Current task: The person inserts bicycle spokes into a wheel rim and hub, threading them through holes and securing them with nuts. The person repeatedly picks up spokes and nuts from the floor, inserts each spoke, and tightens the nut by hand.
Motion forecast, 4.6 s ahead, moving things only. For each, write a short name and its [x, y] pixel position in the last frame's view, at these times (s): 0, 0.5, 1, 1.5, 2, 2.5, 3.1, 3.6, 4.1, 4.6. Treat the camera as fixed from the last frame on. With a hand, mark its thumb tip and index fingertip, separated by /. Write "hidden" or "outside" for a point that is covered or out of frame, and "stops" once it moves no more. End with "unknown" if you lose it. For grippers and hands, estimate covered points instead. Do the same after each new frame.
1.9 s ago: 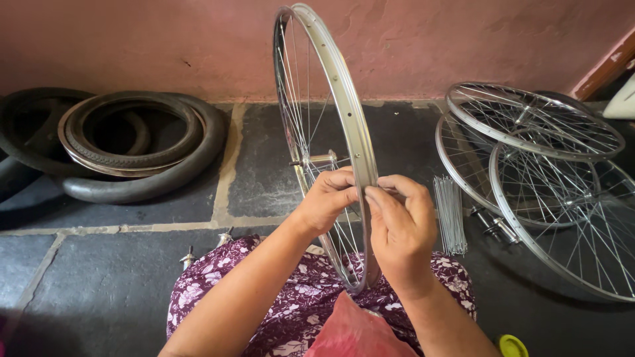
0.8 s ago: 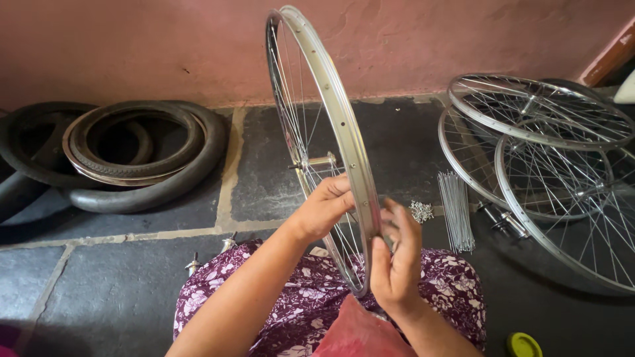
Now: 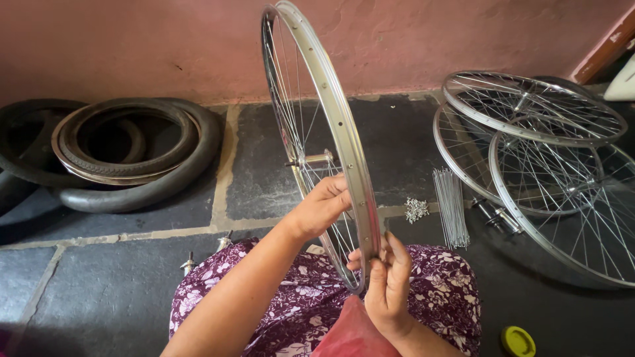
partly laced silver bicycle wheel: [319, 156] [319, 156] [318, 156] [319, 155] [319, 152] [286, 150] [280, 153] [277, 150] [288, 149] [274, 143]
left hand: [360, 194]/[370, 200] [359, 197]/[370, 195] [358, 198]/[369, 202] [337, 181]/[332, 169] [334, 158]/[340, 150] [266, 186]/[228, 135] [242, 272]/[227, 222] [225, 274]/[208, 228] [226, 252]/[218, 200] [189, 217]/[179, 165]
right hand: [376, 262]/[384, 234] [376, 263]/[382, 236] [373, 264]/[379, 238] [371, 265]/[374, 239] [364, 257]/[361, 228] [265, 296]/[248, 280] [404, 216]/[400, 211] [442, 229]/[442, 230] [435, 196]/[449, 183] [405, 176]/[400, 175]

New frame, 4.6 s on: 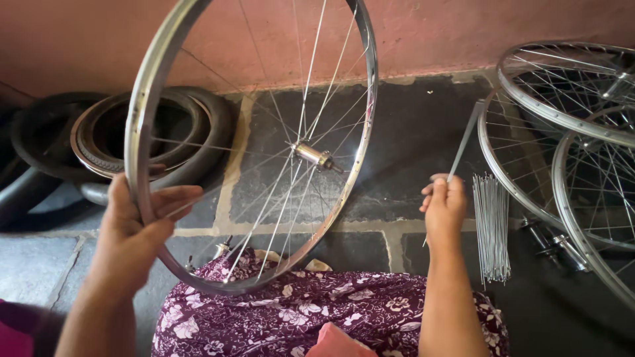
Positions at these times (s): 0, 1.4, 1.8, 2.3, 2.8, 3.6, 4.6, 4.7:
partly laced silver bicycle wheel: [268, 144] [267, 147] [283, 144] [298, 150] [303, 152] [296, 153] stops
thin steel spoke: [454, 169] [399, 178] [369, 173] [345, 164] [299, 153] [269, 119] [267, 161] [255, 167]
left hand: [167, 229]/[155, 174] [164, 230]/[149, 170] [189, 238]/[177, 184] [214, 181]/[235, 168] [270, 133]/[272, 132] [270, 76]/[226, 75] [239, 174]/[251, 159] [190, 171]/[223, 158]
right hand: [438, 179]/[432, 177] [414, 183]/[426, 182] [383, 177]/[385, 177] [339, 172]/[355, 160] [338, 168]/[359, 154] [322, 165]/[334, 152] [331, 164]/[329, 148] [336, 165]/[329, 154]

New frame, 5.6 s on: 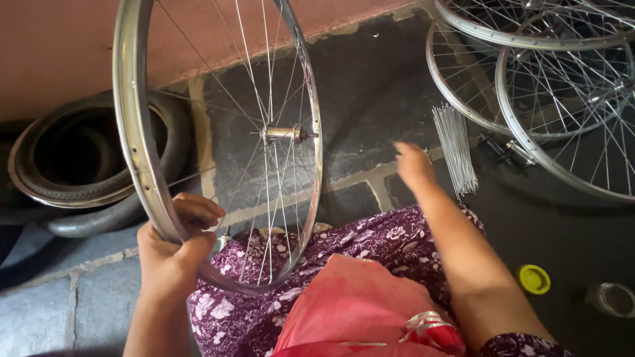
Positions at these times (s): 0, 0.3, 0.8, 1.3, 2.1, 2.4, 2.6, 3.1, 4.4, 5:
partly laced silver bicycle wheel: [238, 134] [239, 129] [247, 127] [297, 114] [316, 116] [313, 117] [302, 122] [306, 121] [299, 124] [300, 124]
small silver spoke nut: hidden hidden [428, 161] [356, 254] [375, 262] [377, 271] [377, 271] [390, 190] [372, 188] [375, 188]
left hand: [207, 238]/[210, 222] [202, 233]/[208, 209] [207, 232]/[215, 205] [331, 169]/[324, 152] [370, 184]/[374, 175] [367, 183]/[374, 181] [364, 184]/[372, 183] [371, 178]/[381, 170] [366, 180]/[378, 169] [362, 183]/[374, 180]
right hand: [399, 153]/[395, 139] [431, 166]/[432, 161] [429, 157]/[433, 154] [364, 249]/[363, 248] [375, 260]/[373, 256] [380, 269]/[376, 265] [378, 269]/[376, 265] [399, 189]/[402, 181] [381, 207]/[372, 195] [384, 210]/[372, 191]

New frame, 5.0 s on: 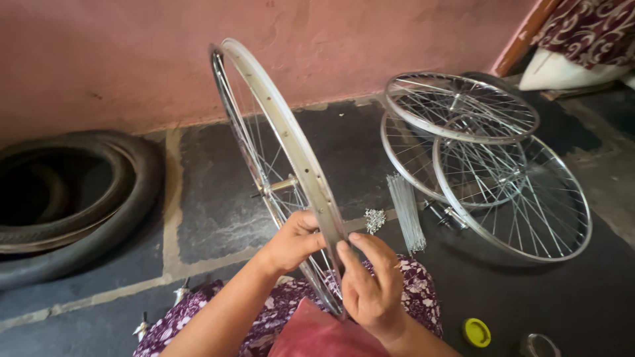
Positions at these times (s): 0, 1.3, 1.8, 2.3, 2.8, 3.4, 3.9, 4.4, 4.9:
partly laced silver bicycle wheel: [284, 182] [283, 183] [268, 180] [266, 178] [271, 179] [261, 178] [263, 174] [251, 183] [234, 193]
left hand: [332, 237]/[342, 235] [329, 240]/[344, 238] [314, 245]/[321, 245] [308, 245]/[319, 243] [314, 242]/[322, 244] [267, 242]/[258, 212] [235, 285]/[227, 255] [219, 211]/[209, 162] [197, 317]/[172, 262]
right hand: [352, 260]/[343, 242] [350, 267]/[338, 245] [332, 275]/[325, 251] [330, 274]/[323, 250] [330, 274]/[330, 253] [274, 317]/[267, 260] [357, 248]/[358, 233] [357, 248]/[359, 238] [373, 231]/[380, 224]

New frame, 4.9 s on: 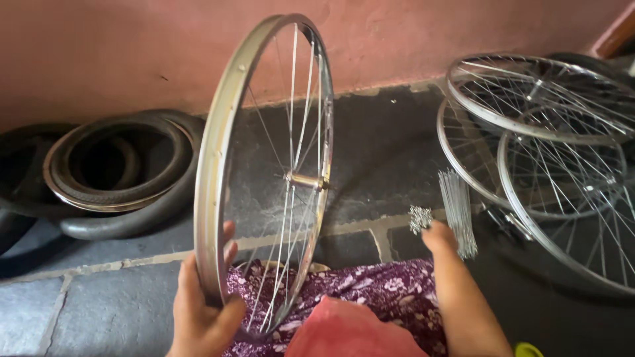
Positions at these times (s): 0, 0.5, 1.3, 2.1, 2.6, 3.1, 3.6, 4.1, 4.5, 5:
partly laced silver bicycle wheel: [276, 178] [288, 179] [283, 177] [267, 148] [271, 149] [273, 148] [276, 150] [289, 160] [301, 167] [301, 170]
thin steel spoke: hidden hidden hidden [369, 210] [367, 186] [368, 184] [371, 184] [318, 165] [326, 174] [275, 169]
left hand: [235, 294]/[215, 240] [237, 291]/[229, 235] [244, 280]/[232, 230] [171, 198]/[169, 146] [172, 205]/[169, 151] [177, 211]/[175, 156] [185, 214]/[182, 161] [228, 251]/[221, 199] [240, 181]/[256, 173] [254, 156]/[261, 150]
right hand: [419, 228]/[428, 221] [457, 230]/[468, 229] [440, 216]/[440, 208] [398, 218]/[387, 209] [403, 198]/[394, 195] [402, 195]/[393, 192] [397, 190]/[387, 187] [333, 168]/[342, 164] [324, 180]/[342, 166] [324, 180]/[344, 165]

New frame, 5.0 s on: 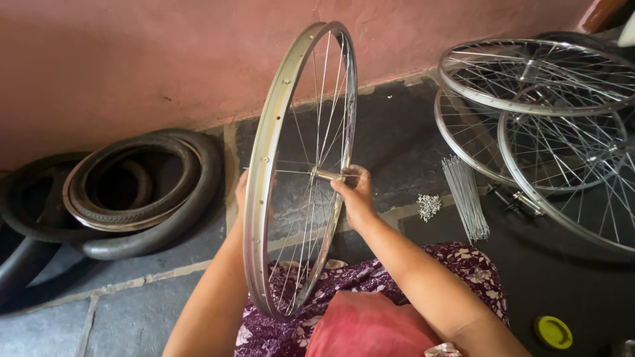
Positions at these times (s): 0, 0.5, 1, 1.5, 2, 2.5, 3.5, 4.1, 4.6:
partly laced silver bicycle wheel: [308, 171] [307, 171] [303, 171] [304, 169] [304, 170] [294, 167] [284, 174] [290, 170] [285, 165]
thin steel spoke: [283, 172] [275, 171] [267, 158] [278, 133] [288, 144] hidden hidden hidden hidden
left hand: [262, 161]/[267, 155] [252, 157]/[252, 154] [219, 135]/[221, 137] [288, 107]/[265, 105] [267, 121]/[278, 115] [219, 224]/[243, 199] [248, 245]/[258, 214] [247, 247]/[266, 208] [260, 212]/[256, 195]
right hand: [330, 178]/[348, 161] [329, 176]/[346, 159] [326, 179]/[342, 160] [325, 178]/[336, 161] [326, 179]/[334, 162] [323, 174]/[316, 168] [406, 212]/[404, 196] [426, 224]/[427, 220] [405, 211]/[403, 209]

